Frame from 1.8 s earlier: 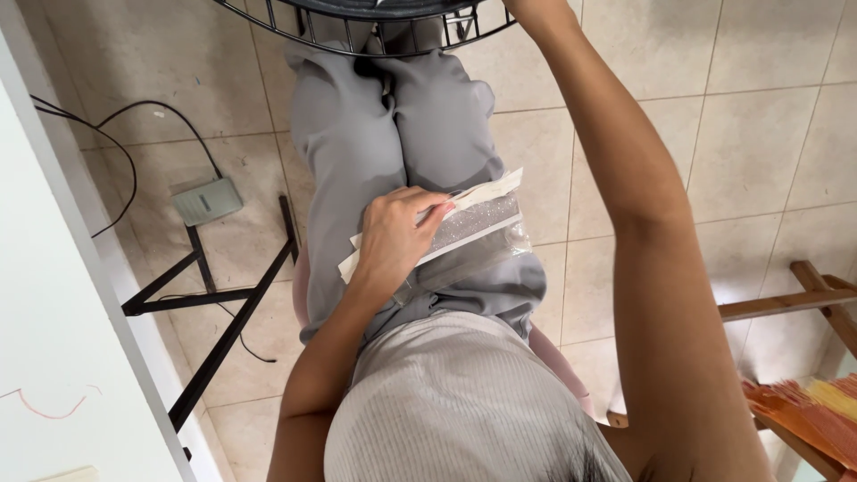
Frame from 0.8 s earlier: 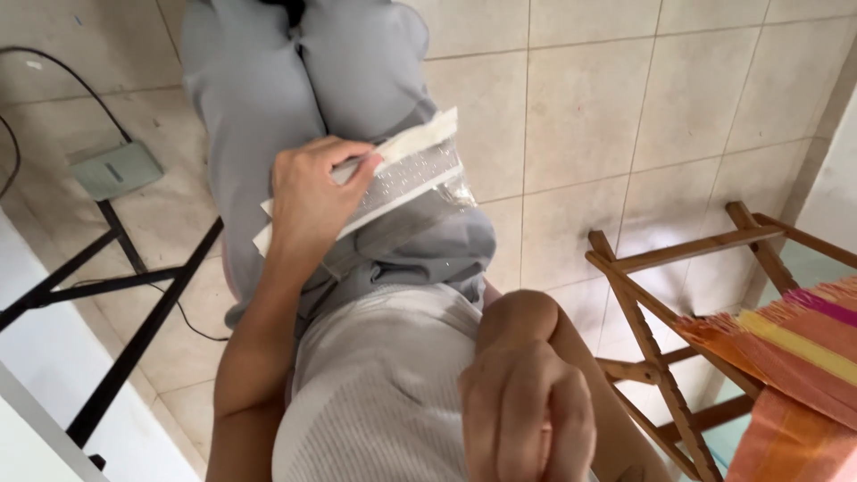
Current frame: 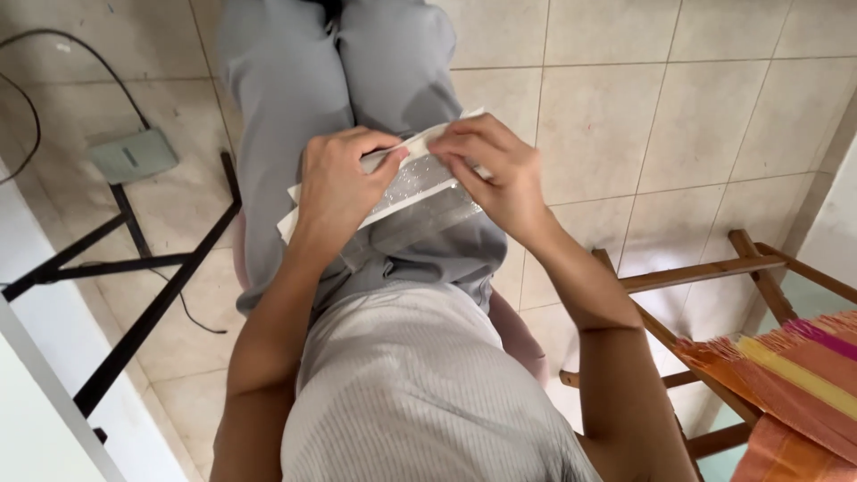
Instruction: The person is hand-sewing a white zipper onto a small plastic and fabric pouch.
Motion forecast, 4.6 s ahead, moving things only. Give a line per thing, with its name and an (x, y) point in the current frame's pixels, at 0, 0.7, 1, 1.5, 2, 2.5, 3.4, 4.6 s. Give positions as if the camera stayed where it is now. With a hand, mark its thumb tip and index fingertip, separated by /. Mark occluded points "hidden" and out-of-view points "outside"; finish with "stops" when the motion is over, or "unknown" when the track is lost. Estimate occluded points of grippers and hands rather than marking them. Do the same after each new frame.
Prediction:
left hand: (404, 151)/(397, 143) (403, 148)/(397, 143) (403, 149)/(397, 143) (405, 152)/(394, 137) (392, 149)/(400, 141) (370, 189)/(354, 153) (368, 182)/(346, 178) (366, 154)/(363, 147)
right hand: (444, 155)/(442, 146) (435, 141)/(426, 130) (434, 140)/(425, 130) (423, 144)/(419, 134) (424, 145)/(429, 137) (428, 142)/(424, 130) (399, 173)/(402, 155) (553, 476)/(523, 479)

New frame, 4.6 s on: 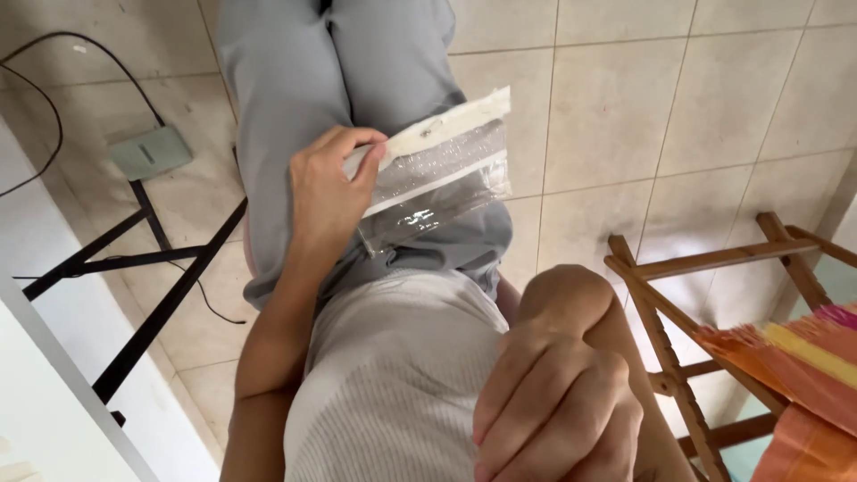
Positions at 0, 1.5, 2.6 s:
left hand: (382, 147)/(379, 140) (387, 148)/(383, 142) (353, 195)/(330, 176)
right hand: (579, 469)/(547, 472) (412, 144)/(408, 135) (407, 173)/(416, 155)

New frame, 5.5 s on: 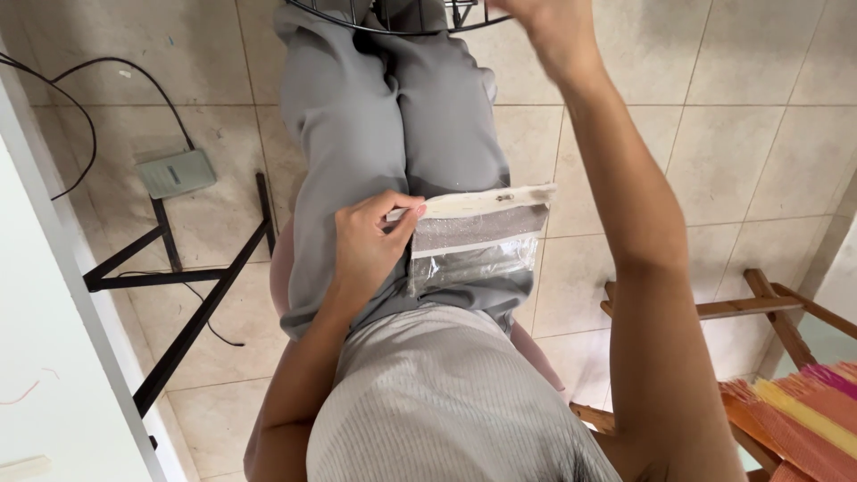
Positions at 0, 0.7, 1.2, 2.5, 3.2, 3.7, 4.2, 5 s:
gray glitter and clear plastic pouch with zipper: (478, 238) (481, 236) (515, 222) (523, 223) (520, 223) (515, 232) (502, 242) (444, 268)
left hand: (421, 204)/(417, 201) (420, 187)/(413, 186) (420, 184)/(412, 185) (419, 193)/(414, 188) (411, 189)/(401, 184) (414, 192)/(399, 181) (415, 197)/(402, 182) (402, 201)/(394, 185)
right hand: (485, 3)/(489, 0) (453, 193)/(448, 183) (450, 183)/(452, 174) (445, 189)/(450, 183) (445, 188)/(453, 186) (454, 209)/(442, 190) (441, 199)/(448, 197) (432, 230)/(437, 179)

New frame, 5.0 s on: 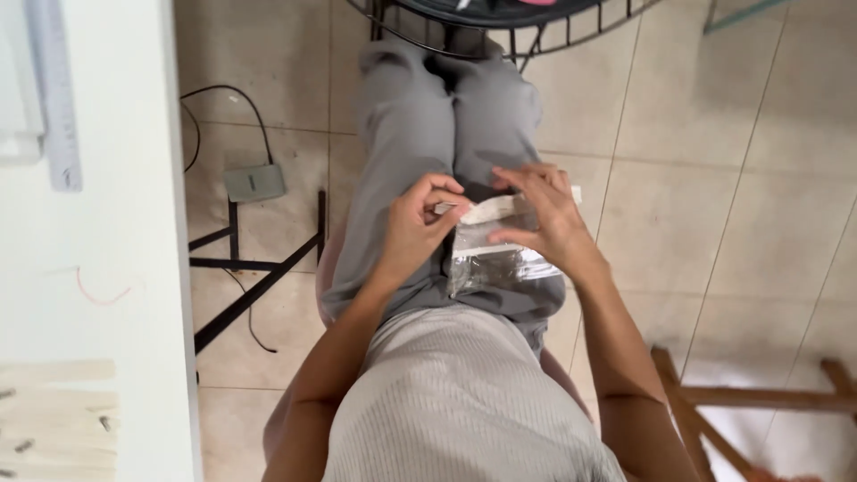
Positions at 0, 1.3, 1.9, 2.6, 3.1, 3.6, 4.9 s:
gray glitter and clear plastic pouch with zipper: (498, 241) outside outside outside outside outside hidden
blue glitter and clear plastic pouch: hidden outside outside outside outside outside (513, 199)
left hand: (463, 204)/(458, 190) (342, 191)/(342, 170) (343, 185)/(341, 164) (340, 187)/(339, 168) (357, 184)/(357, 167) (373, 114)/(380, 96) (445, 213)/(464, 181)
right hand: (489, 228)/(498, 178) outside outside unknown

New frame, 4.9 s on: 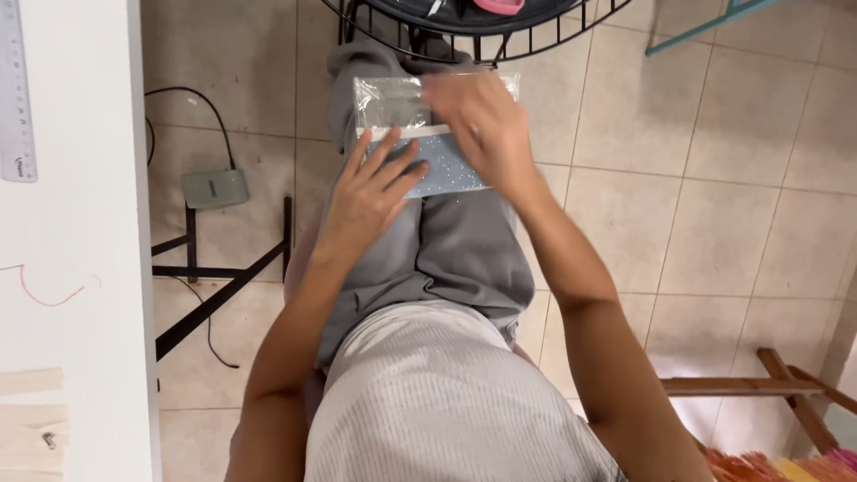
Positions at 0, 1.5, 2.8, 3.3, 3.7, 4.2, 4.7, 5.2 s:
blue glitter and clear plastic pouch: (431, 135) (453, 163) (436, 173) (437, 223) (383, 229) (361, 259) (377, 237) (404, 223)
cream zipper with metal slider: (24, 382) (24, 382) (24, 382) (24, 382) (24, 382) (24, 382) (112, 276) (85, 257)
left hand: (411, 197)/(424, 164) (452, 256)/(451, 234) (395, 206)/(427, 193) (405, 227)/(411, 211) (395, 226)/(394, 213) (425, 237)/(434, 217) (441, 227)/(446, 198) (438, 218)/(454, 198)
right hand: (441, 119)/(431, 104) (410, 161)/(454, 106) (478, 212)/(490, 204) (502, 213)/(499, 198) (498, 187)/(500, 183) (193, 274)/(174, 270) (111, 320)/(64, 300) (75, 327)/(67, 317)

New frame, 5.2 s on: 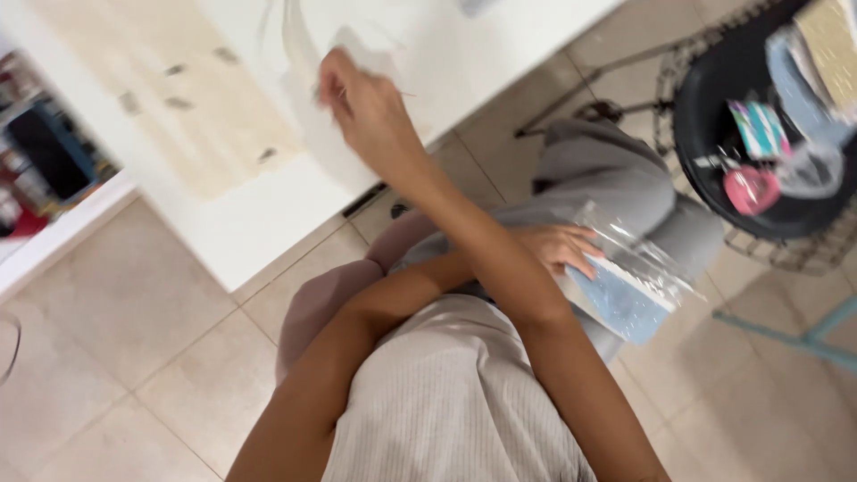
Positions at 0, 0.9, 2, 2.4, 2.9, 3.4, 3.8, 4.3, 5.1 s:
blue glitter and clear plastic pouch: (629, 278) (612, 361) (615, 345) (621, 341) (607, 337) (616, 343) (623, 343) (624, 345) (610, 331)
cream zipper with metal slider: (300, 37) (672, 329) (666, 332) (671, 327) (655, 324) (664, 335) (670, 334) (680, 336) (673, 299)
left hand: (561, 276)/(590, 277) (610, 310)/(613, 313) (602, 289)/(601, 287) (589, 277)/(589, 270) (576, 278)/(576, 269) (593, 285)/(594, 281) (599, 277)/(595, 269) (595, 272)/(587, 266) (593, 263)/(597, 256)
right hand: (322, 97)/(330, 86) (639, 344)/(649, 334) (646, 343)/(649, 336) (681, 366)/(692, 366) (686, 364)/(687, 378) (688, 385)/(692, 399) (688, 384)/(690, 397) (699, 385)/(702, 399) (617, 316)/(641, 307)

